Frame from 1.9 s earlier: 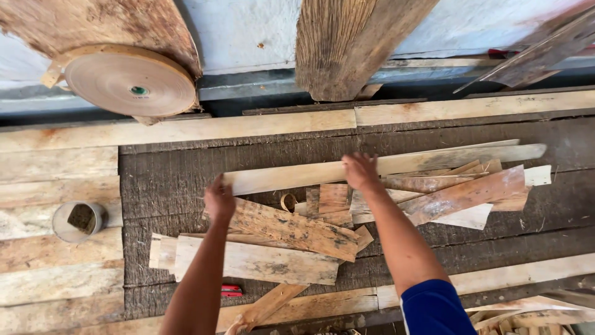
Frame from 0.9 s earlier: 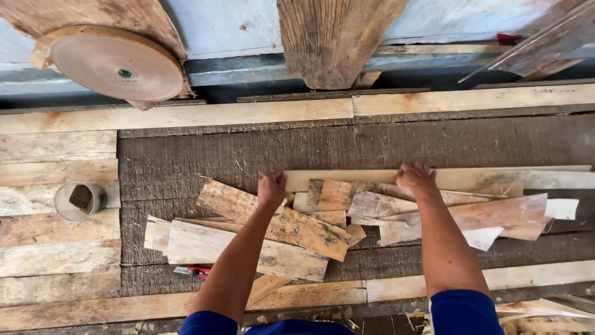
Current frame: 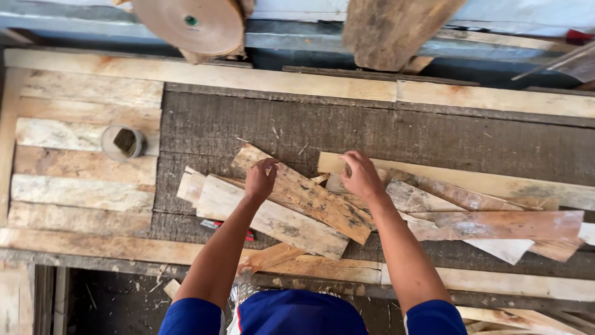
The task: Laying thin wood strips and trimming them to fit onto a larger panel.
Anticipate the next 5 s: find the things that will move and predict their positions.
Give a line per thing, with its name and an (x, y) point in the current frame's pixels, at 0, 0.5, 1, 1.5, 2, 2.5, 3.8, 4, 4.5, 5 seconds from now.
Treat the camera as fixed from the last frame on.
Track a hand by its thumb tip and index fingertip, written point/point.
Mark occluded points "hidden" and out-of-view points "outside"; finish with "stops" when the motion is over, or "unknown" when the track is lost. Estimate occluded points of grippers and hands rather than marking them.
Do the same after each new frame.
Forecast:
short pale wood strip with gray stains: (272, 218) (272, 218) (271, 215) (267, 207) (295, 164) (293, 158) (256, 115) (248, 111) (245, 109) (243, 107)
left hand: (275, 166)/(276, 161) (254, 186)/(255, 183) (249, 209)/(248, 193) (244, 185)/(246, 182) (239, 175)/(237, 164) (242, 167)/(245, 166) (225, 130)/(218, 105) (217, 125)/(211, 102) (211, 120)/(205, 100) (211, 120)/(202, 99)
right hand: (344, 170)/(341, 156) (321, 192)/(324, 192) (287, 204)/(287, 201) (280, 204)/(284, 203) (284, 185)/(284, 175) (278, 185)/(284, 190) (254, 97)/(258, 95) (239, 97)/(245, 87) (229, 118)/(235, 83) (227, 117)/(233, 84)

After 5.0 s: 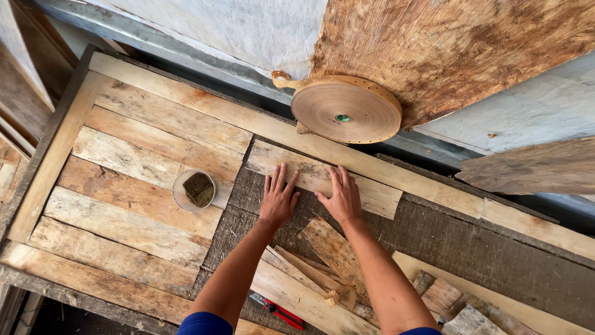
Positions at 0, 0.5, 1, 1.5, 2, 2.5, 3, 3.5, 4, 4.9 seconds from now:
right hand: (316, 195)/(333, 165) (316, 193)/(333, 166) (315, 191)/(333, 165) (315, 191)/(330, 169) (331, 196)/(347, 180) (346, 203)/(375, 188) (347, 203)/(376, 188) (347, 204)/(379, 188) stops

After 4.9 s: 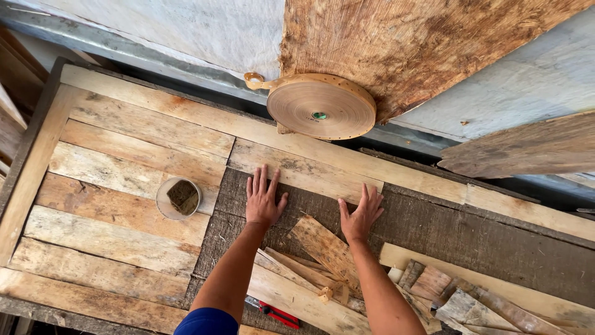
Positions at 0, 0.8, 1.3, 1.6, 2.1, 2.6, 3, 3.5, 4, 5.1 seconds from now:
orange wood strip with dark speckles: (342, 260) (342, 260) (342, 260) (342, 260) (342, 260) (342, 260) (348, 256) (343, 251) (279, 225) (253, 211)
red utility knife: (274, 313) (274, 313) (274, 313) (274, 313) (266, 309) (300, 276) (353, 252) (367, 238) (356, 247) (352, 239)
left hand: (285, 192)/(277, 167) (287, 195)/(277, 173) (285, 251)/(283, 238) (283, 261)/(284, 252) (262, 275)/(264, 270) (251, 255)/(251, 252) (293, 272)/(291, 269) (321, 261)/(315, 255) (300, 228)/(304, 218) (332, 250)/(334, 227)
right hand: (338, 198)/(366, 184) (362, 211)/(376, 195) (348, 268)/(353, 252) (339, 273)/(347, 259) outside/(270, 314) (296, 299)/(300, 289) (351, 264)/(359, 260) (361, 252)/(363, 265) (351, 248)/(350, 252) (354, 254)/(360, 237)

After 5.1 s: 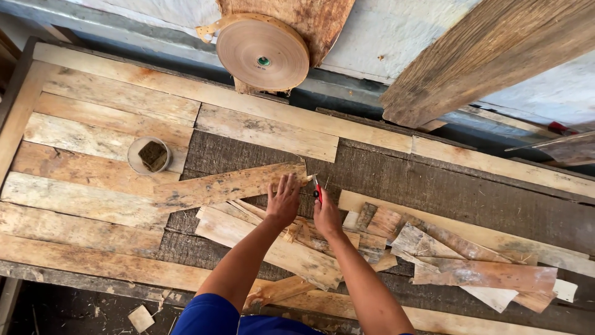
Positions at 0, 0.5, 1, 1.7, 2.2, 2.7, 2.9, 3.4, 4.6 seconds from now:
red utility knife: (318, 194) (313, 191) (307, 184) (299, 180) hidden hidden hidden hidden hidden
left hand: (298, 200)/(298, 180) (294, 201)/(297, 180) (284, 193)/(297, 181) (283, 191)/(289, 175) (283, 191)/(290, 174) (281, 195)/(290, 174) stops
right hand: (316, 200)/(321, 185) (313, 200)/(317, 178) (310, 193)/(313, 170) (304, 192)/(303, 167) (306, 190)/(300, 166) (303, 190)/(300, 166) (303, 190)/(300, 167) (303, 196)/(302, 172) (307, 209)/(304, 185)

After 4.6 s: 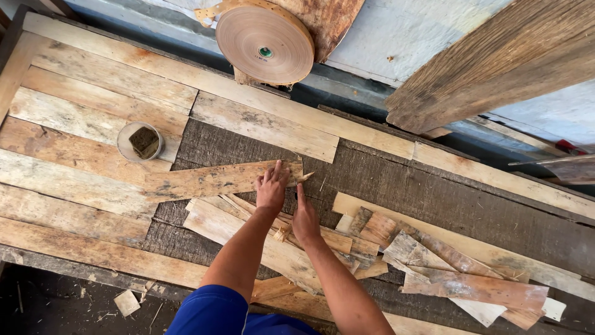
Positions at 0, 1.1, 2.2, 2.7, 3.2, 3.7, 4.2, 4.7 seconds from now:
right hand: (303, 208)/(302, 183) (304, 219)/(305, 192) (297, 189)/(301, 163) (297, 189)/(301, 164) (297, 187)/(299, 162) (297, 189)/(298, 164) (299, 197)/(300, 171) (301, 208)/(300, 183)

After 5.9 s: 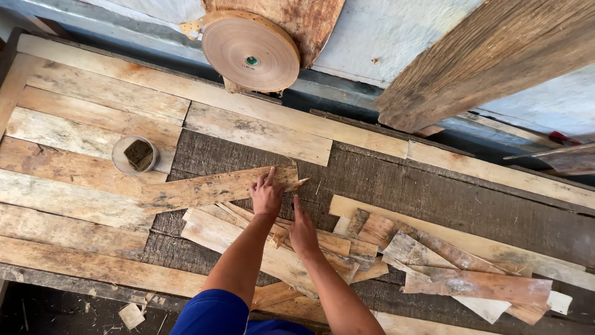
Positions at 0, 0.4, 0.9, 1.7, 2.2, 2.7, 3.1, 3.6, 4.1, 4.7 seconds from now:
red utility knife: (294, 209) (294, 210) (295, 187) hidden hidden hidden hidden hidden hidden hidden
left hand: (285, 188)/(282, 189) (284, 188)/(282, 188) (286, 192)/(283, 190) (284, 191)/(285, 188) (283, 189)/(285, 190) (285, 189)/(284, 188) (286, 189)/(285, 186) (285, 190)/(282, 176) stops
right hand: (299, 223)/(297, 195) (299, 225)/(299, 197) (297, 203)/(300, 177) (293, 193)/(293, 168) (294, 196)/(292, 169) (296, 204)/(293, 177) (301, 222)/(300, 195) (295, 193)/(297, 168) (293, 192)/(296, 167) (303, 222)/(301, 195)

